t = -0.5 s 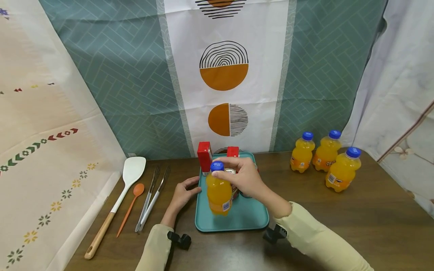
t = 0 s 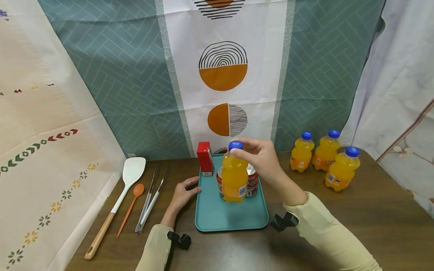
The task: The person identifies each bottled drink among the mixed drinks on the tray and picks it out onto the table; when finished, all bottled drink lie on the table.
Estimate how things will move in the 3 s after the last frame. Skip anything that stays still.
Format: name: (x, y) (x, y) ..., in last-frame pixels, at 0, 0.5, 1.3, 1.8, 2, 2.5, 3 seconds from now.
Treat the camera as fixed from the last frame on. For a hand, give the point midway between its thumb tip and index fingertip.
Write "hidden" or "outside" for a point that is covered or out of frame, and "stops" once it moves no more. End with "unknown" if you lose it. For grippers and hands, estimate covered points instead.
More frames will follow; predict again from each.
orange soda bottle with blue cap: (235, 175) (259, 156) (296, 163) (309, 171) (311, 173) stops
right hand: (230, 147) (256, 128) (295, 139) (310, 150) (312, 154) (315, 155) (316, 155)

